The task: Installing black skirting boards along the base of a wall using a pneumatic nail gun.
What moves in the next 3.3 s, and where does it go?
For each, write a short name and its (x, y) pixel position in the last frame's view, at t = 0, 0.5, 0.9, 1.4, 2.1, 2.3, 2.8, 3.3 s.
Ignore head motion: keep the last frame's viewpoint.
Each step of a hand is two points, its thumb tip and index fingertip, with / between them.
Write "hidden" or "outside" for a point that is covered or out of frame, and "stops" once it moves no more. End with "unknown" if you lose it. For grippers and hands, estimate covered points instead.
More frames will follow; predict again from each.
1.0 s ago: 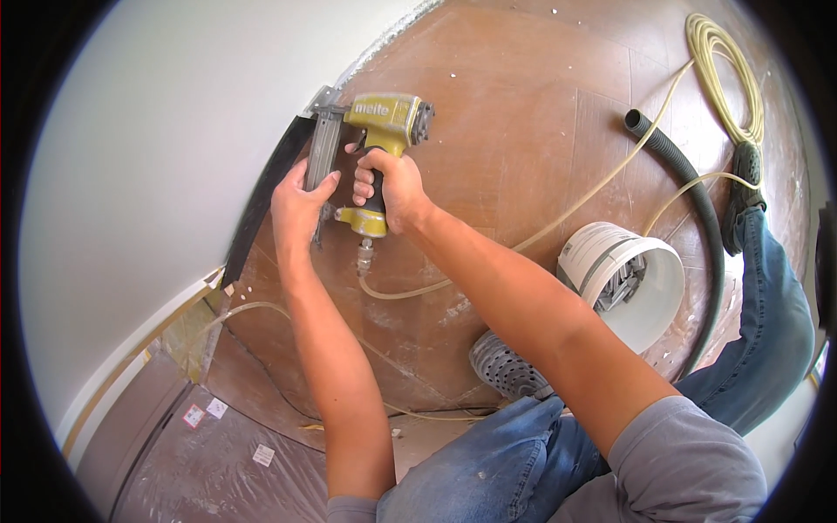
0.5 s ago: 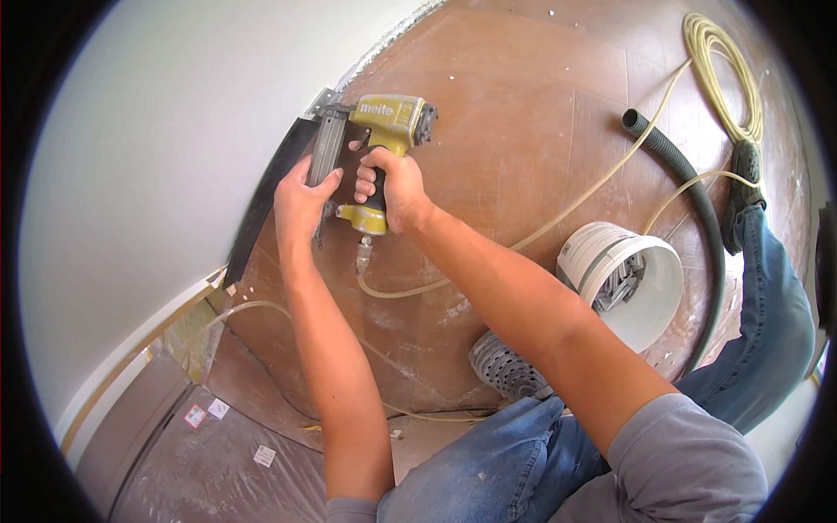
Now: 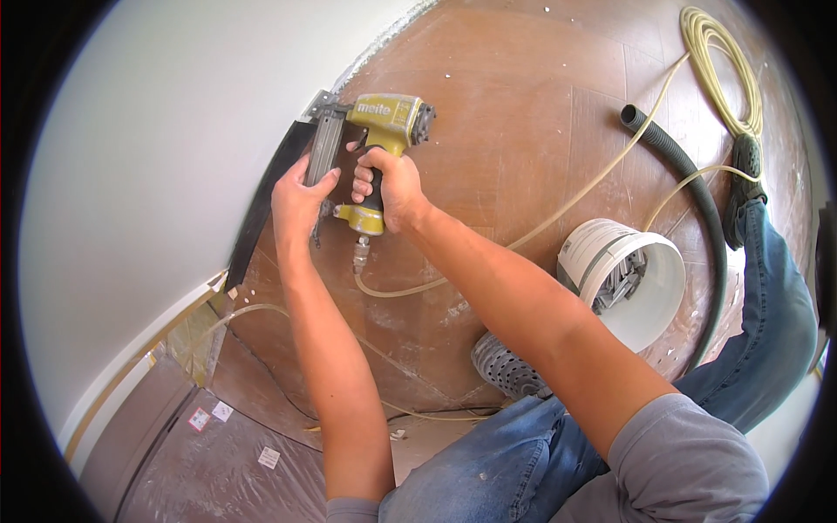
yellow pneumatic nail gun: (373, 141) (371, 141) (388, 141) (451, 179) hidden hidden hidden (805, 343)
black skirting board piece: (260, 205) (259, 205) (260, 205) (266, 203) (279, 214) (350, 211) (512, 306) (465, 306)
white bucket of metal clips: (623, 281) (623, 281) (623, 281) (623, 281) (623, 281) (623, 281) (601, 279) (567, 270)
left hand: (335, 172)/(322, 154) (335, 171)/(321, 151) (305, 142)/(296, 136) (315, 134)/(302, 123) (289, 198)/(283, 196) (358, 190)/(353, 178) (558, 290)/(531, 265) (494, 278)/(500, 245)
right hand: (364, 159)/(356, 152) (362, 157)/(355, 147) (376, 159)/(369, 147) (439, 204)/(425, 185) unknown

